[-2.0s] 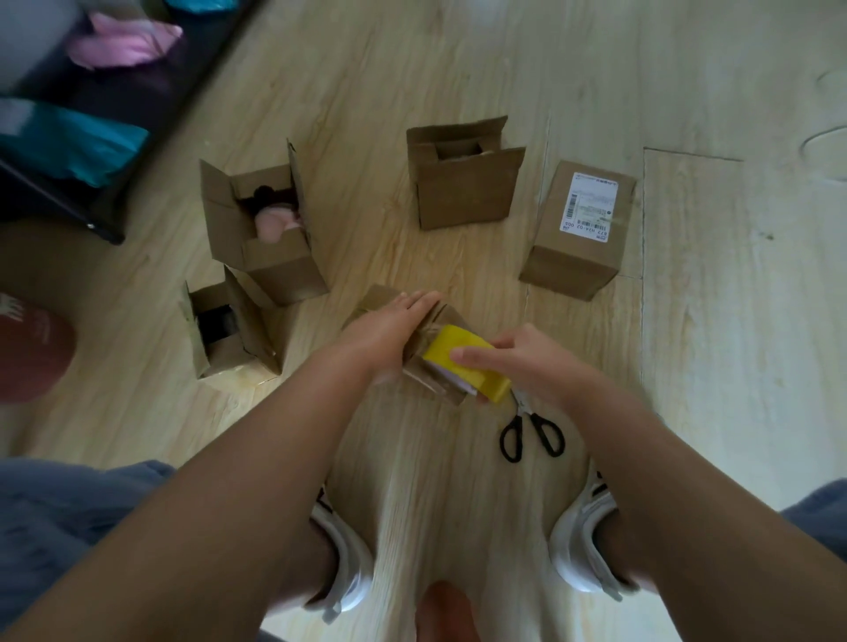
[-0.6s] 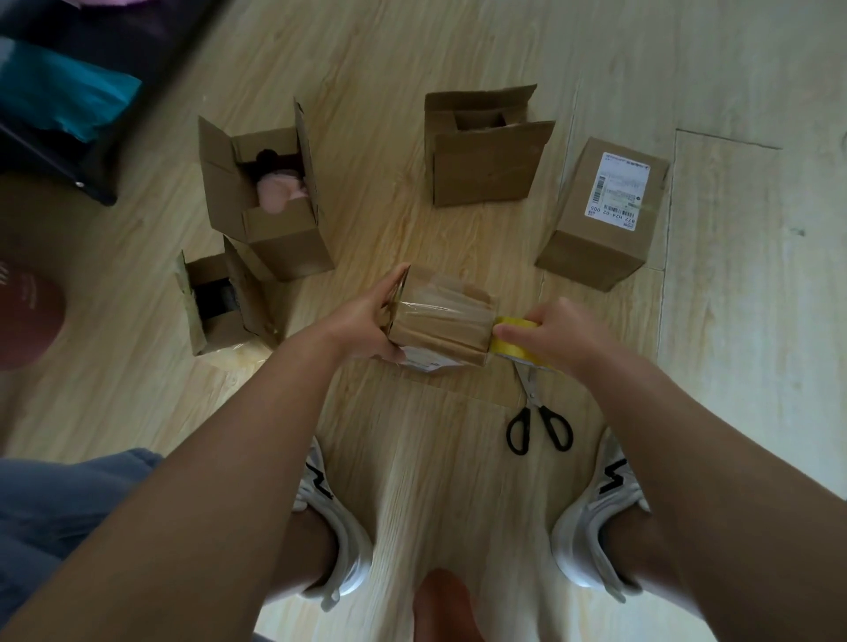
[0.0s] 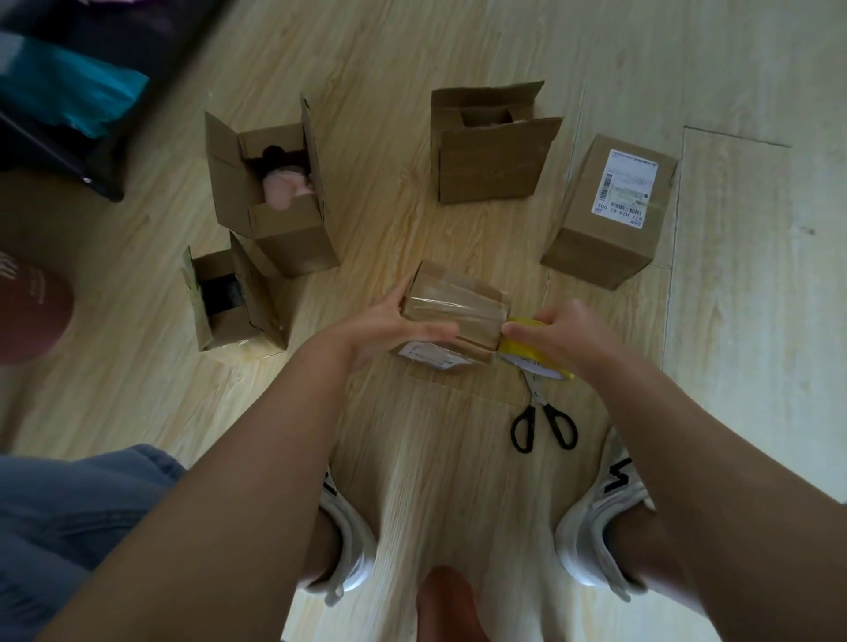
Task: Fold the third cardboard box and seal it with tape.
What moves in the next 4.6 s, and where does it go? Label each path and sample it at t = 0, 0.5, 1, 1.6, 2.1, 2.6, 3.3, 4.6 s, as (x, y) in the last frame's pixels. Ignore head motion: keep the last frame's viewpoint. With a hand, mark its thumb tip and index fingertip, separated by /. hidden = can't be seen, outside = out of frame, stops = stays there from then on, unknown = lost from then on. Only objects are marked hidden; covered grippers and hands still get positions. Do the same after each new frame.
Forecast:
small taped cardboard box: (451, 315) (437, 320) (429, 319) (431, 319) (433, 313) (444, 334) (434, 346) (457, 342)
yellow tape roll: (535, 349) (515, 349) (501, 368) (496, 370) (497, 366) (504, 325) (423, 320) (548, 366)
left hand: (459, 330)/(430, 278) (414, 285)/(402, 284) (459, 298)/(452, 256) (460, 300)/(452, 255) (474, 354)/(433, 279) (433, 319)/(408, 283) (382, 310)/(386, 305) (389, 311)/(392, 307)
right hand: (503, 326)/(539, 347) (484, 325)/(515, 352) (484, 340)/(496, 367) (473, 342)/(506, 375) (488, 406)/(497, 368) (503, 369)/(512, 313) (414, 323)/(428, 326) (529, 341)/(562, 372)

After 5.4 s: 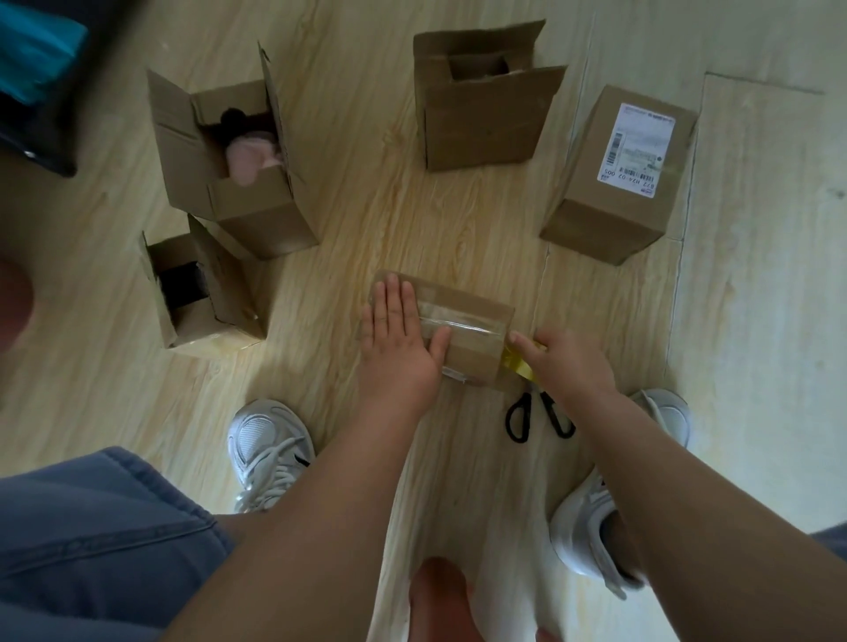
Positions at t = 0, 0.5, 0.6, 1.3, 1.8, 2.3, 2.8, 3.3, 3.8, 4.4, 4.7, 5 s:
small taped cardboard box: (442, 330) (407, 323) (407, 322) (391, 317) (438, 341) (453, 340) (429, 333) (412, 330) (403, 333) stops
yellow tape roll: (523, 363) (497, 356) (495, 354) (499, 361) (524, 370) (561, 379) (554, 350) (497, 331) (487, 333) (495, 319) (486, 308) (490, 303)
left hand: (443, 322)/(398, 281) (457, 342)/(443, 295) (459, 343)/(445, 295) (438, 367)/(452, 271) (424, 390)/(430, 267) (430, 393)/(432, 269) (393, 392)/(383, 269) (385, 390)/(357, 280) (434, 303)/(422, 249) (425, 302)/(407, 262) (423, 301)/(401, 271) (422, 306)/(393, 286)
right hand: (510, 331)/(535, 366) (483, 325)/(506, 358) (481, 325)/(504, 354) (469, 337)/(497, 362) (488, 337)/(549, 364) (516, 324)/(574, 359) (508, 321)/(566, 343) (468, 308)/(504, 323) (460, 312)/(497, 324) (487, 310)/(502, 284) (469, 307)/(485, 270) (494, 283)/(527, 260)

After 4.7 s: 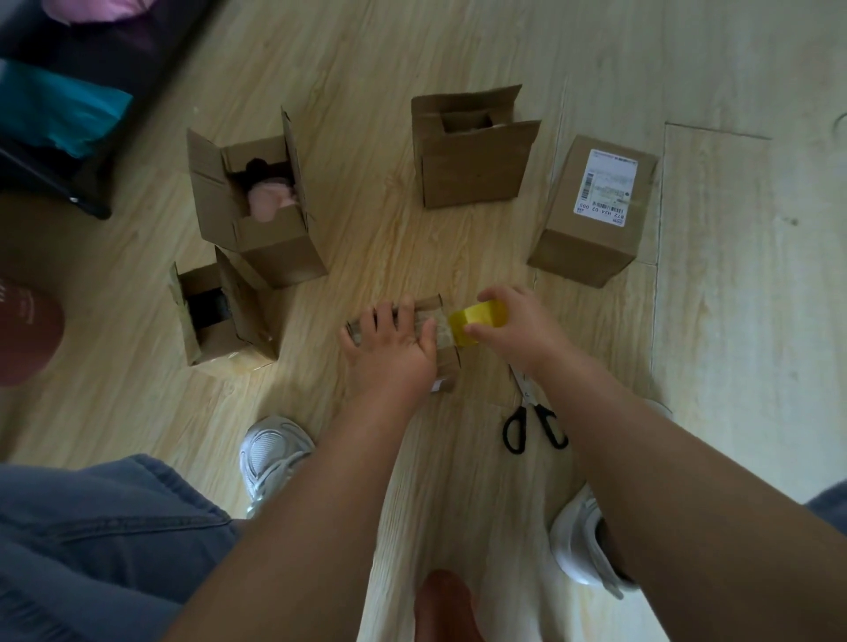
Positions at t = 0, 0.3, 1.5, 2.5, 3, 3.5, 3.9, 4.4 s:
small taped cardboard box: (408, 344) (403, 343) (409, 321) (418, 342) stops
yellow tape roll: (479, 322) (483, 318) (477, 290) (477, 290) (474, 288) (471, 281) (468, 269) (489, 249)
black-handled scissors: (528, 406) (528, 406) (524, 400) (494, 352) (478, 340) (481, 344) (494, 363) (534, 377)
left hand: (424, 316)/(404, 292) (423, 320)/(397, 305) (416, 301)/(390, 296) (418, 294)/(439, 264) (476, 276)/(463, 270) (471, 270)/(462, 265) (469, 264)/(461, 259) (487, 239)/(480, 239)
right hand: (464, 321)/(478, 290) (485, 299)/(515, 281) (517, 414)/(532, 429) (485, 366)/(490, 401) (456, 349)/(475, 374) (459, 359)/(480, 380) (476, 375)/(510, 399) (528, 394)/(549, 410)

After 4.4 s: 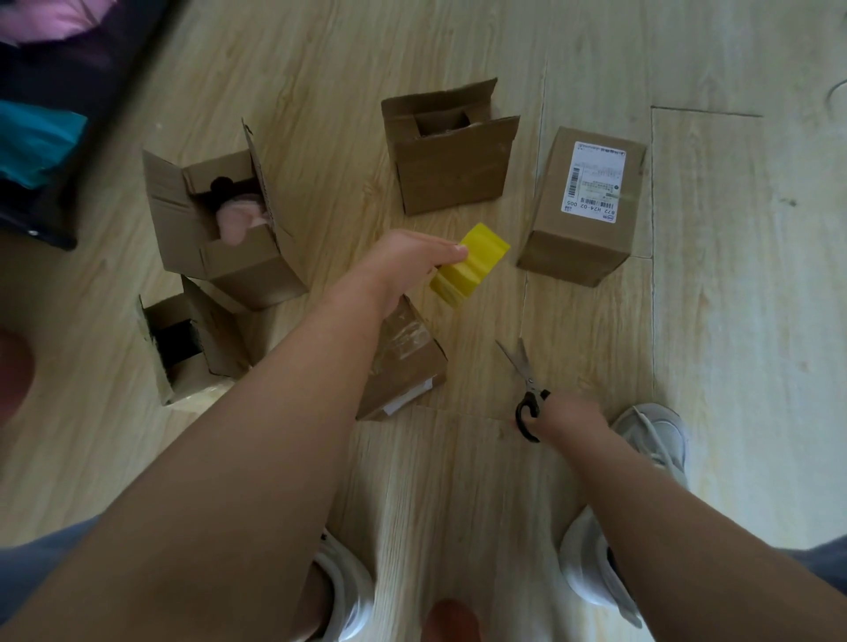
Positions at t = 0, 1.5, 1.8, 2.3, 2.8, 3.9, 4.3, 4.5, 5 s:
small taped cardboard box: (400, 359) (394, 356) (393, 358) (390, 355) (391, 357) (427, 366) (412, 379) (407, 368) (394, 351)
yellow tape roll: (470, 263) (526, 368) stops
black-handled scissors: (531, 389) (504, 420) stops
left hand: (468, 252)/(461, 250) (375, 318)/(371, 331) (373, 320)/(369, 334) (378, 317)/(371, 335) (381, 314)/(374, 329) (371, 442)/(369, 358) (393, 417)/(363, 352) (388, 403)/(350, 346) (385, 362)/(352, 363)
right hand: (525, 407)/(548, 422) (535, 399)/(528, 401) (524, 369)/(515, 369) (423, 334)/(413, 299) (434, 348)/(437, 330) (459, 374)/(450, 367) (454, 402)/(456, 333) (452, 385)/(455, 319) (449, 368)/(454, 341)

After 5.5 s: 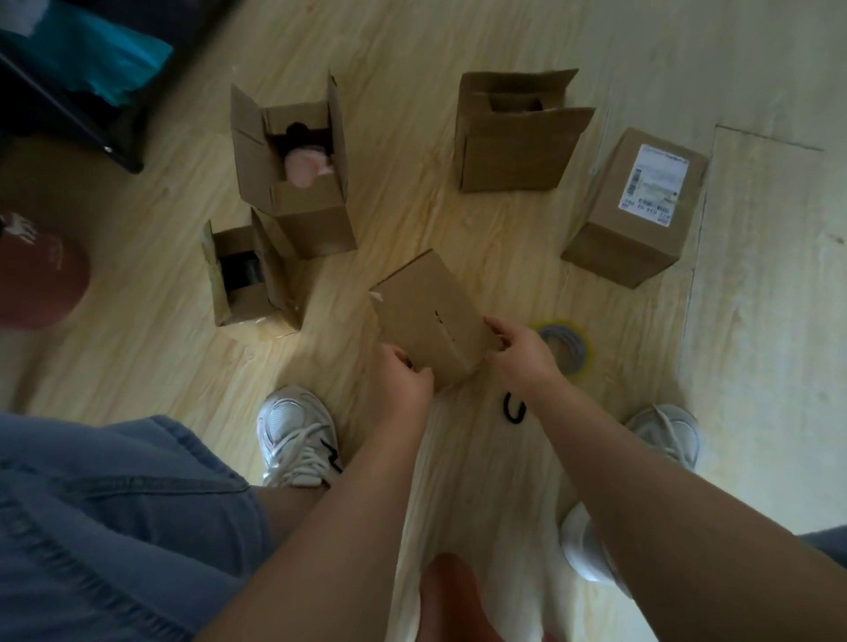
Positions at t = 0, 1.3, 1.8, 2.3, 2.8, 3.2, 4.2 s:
small taped cardboard box: (433, 319) (426, 336) stops
yellow tape roll: (560, 349) (552, 341) (525, 341) (505, 378) (518, 405) (502, 406) (509, 379)
left hand: (426, 366)/(410, 357) (457, 360)/(451, 343) (481, 318)/(464, 309) (460, 332)/(461, 342) (435, 336)/(442, 345) (399, 323)/(408, 332) (338, 287)/(343, 295)
right hand: (492, 351)/(486, 313) (584, 355)/(566, 333) (565, 367)/(541, 345) (502, 388)/(501, 380) (483, 390)/(507, 408) (479, 382)/(503, 412) (500, 341)/(513, 365)

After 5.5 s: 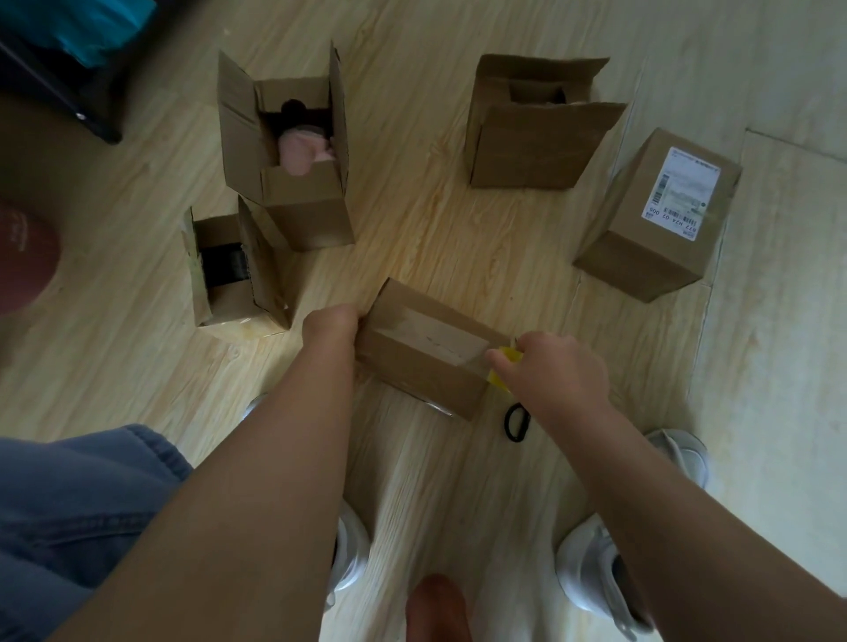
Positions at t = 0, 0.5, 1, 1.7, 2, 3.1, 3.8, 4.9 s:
small taped cardboard box: (430, 348) (430, 348) (443, 353) (442, 351) (439, 337) (426, 333) (422, 331) (417, 341)
yellow tape roll: (504, 367) (506, 370) (513, 369) (521, 381) (511, 389) (501, 386) (507, 385) (524, 386)
left hand: (361, 316)/(355, 326) (349, 291)/(351, 285) (407, 343)/(384, 300) (407, 343)/(385, 297) (403, 326)/(392, 279) (449, 362)/(444, 313) (455, 404)/(495, 319) (448, 420)/(494, 312)
right hand: (499, 340)/(522, 366) (498, 342)/(521, 368) (511, 345)/(533, 373) (514, 355)/(547, 387) (499, 358)/(520, 389) (494, 355)/(515, 381) (495, 369)/(505, 380) (510, 364)/(521, 390)

